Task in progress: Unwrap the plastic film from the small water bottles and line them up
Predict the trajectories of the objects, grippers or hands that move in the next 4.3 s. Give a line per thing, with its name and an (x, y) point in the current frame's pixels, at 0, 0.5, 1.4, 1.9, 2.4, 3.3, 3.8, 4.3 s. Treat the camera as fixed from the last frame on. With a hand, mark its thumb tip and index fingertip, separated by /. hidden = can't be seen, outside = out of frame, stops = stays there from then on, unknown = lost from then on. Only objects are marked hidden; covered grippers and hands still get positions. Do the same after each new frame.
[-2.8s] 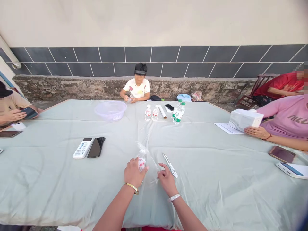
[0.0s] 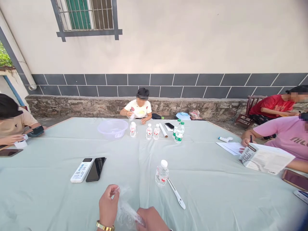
small red-label water bottle: (162, 174) (162, 174) (162, 174) (160, 172) (145, 136) stops
small red-label water bottle: (133, 130) (133, 130) (133, 130) (133, 130) (133, 130) (133, 130) (133, 128) (140, 164)
clear plastic film: (127, 209) (139, 204) (134, 195) (124, 187) (119, 174) (113, 133) stops
clear plastic film: (133, 130) (133, 130) (133, 130) (133, 130) (133, 130) (133, 130) (133, 128) (138, 160)
left hand: (120, 189)/(118, 189) (135, 199)/(136, 196) (137, 188)/(134, 182) (126, 179)/(124, 175) (121, 161)/(118, 162) unknown
right hand: (141, 221)/(141, 222) (138, 200)/(136, 205) (138, 194)/(137, 187) (155, 178)/(160, 175) (144, 140)/(148, 139) (137, 150)/(135, 145) (132, 133)/(135, 135) (139, 173)/(140, 170)

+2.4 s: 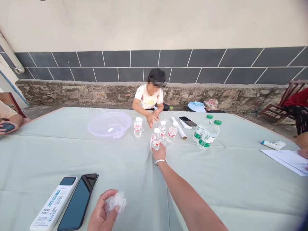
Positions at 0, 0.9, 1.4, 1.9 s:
small red-label water bottle: (138, 128) (138, 128) (138, 127) (152, 200)
clear plastic film: (116, 202) (110, 131) stops
clear plastic film: (138, 128) (138, 128) (137, 126) (147, 192)
right hand: (154, 146)/(159, 143) (144, 160)/(141, 153) (137, 133)/(140, 135) (149, 214)/(150, 204)

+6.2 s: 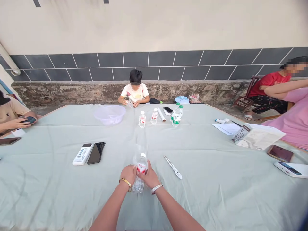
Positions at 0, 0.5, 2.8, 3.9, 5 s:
small red-label water bottle: (141, 172) (149, 166) (153, 145) (150, 119) (149, 119)
clear plastic film: (138, 175) (130, 169) (142, 179) (122, 154) (110, 117)
left hand: (136, 165)/(136, 172) (118, 168)/(119, 163) (140, 179)/(136, 179) (124, 144)/(123, 144) (113, 141)/(112, 139)

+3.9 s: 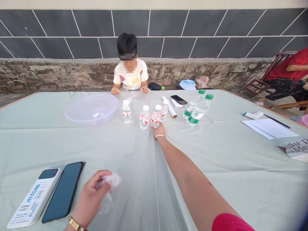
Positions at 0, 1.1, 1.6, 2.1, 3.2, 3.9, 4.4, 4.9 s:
small red-label water bottle: (127, 112) (127, 114) (145, 207) (146, 224) (134, 213) (126, 204) (121, 219) outside
clear plastic film: (110, 186) (93, 114) (93, 114) hidden hidden hidden hidden hidden
clear plastic film: (127, 110) (127, 112) (148, 218) outside outside outside outside hidden
white utility knife: (210, 227) (210, 227) (210, 227) (210, 227) outside outside outside outside
left hand: (111, 179)/(110, 175) (91, 169)/(92, 160) unknown
right hand: (152, 126)/(160, 123) (123, 123)/(131, 117) (139, 216)/(138, 194) unknown

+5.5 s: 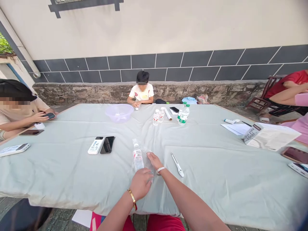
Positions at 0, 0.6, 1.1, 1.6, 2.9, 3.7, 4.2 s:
small red-label water bottle: (138, 158) (136, 155) (148, 152) (156, 158) (150, 116) stops
clear plastic film: (143, 163) (137, 152) (132, 162) (136, 158) (134, 186) (138, 168) (142, 167)
left hand: (151, 178)/(154, 172) (123, 156)/(124, 159) (118, 157)/(120, 160) (125, 160)/(123, 153) (142, 173)/(139, 174) (135, 161)/(136, 164) (143, 169)/(146, 171)
right hand: (146, 152)/(143, 155) (131, 159)/(139, 147) (146, 154)/(152, 147) (153, 157)/(156, 157) (138, 170)/(130, 183) (141, 169)/(142, 170) (147, 168)/(140, 159)

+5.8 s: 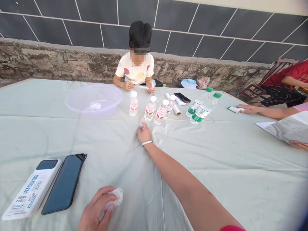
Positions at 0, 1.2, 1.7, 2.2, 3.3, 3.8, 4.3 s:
small red-label water bottle: (133, 104) (132, 104) (135, 124) hidden hidden hidden hidden
white utility knife: outside outside outside outside (159, 197) (169, 216) outside
right hand: (141, 129)/(142, 122) (131, 116)/(141, 110) (133, 132)/(139, 125) (147, 224)/(147, 212) (163, 191)/(156, 180) (175, 211)/(164, 201) outside/(215, 228)

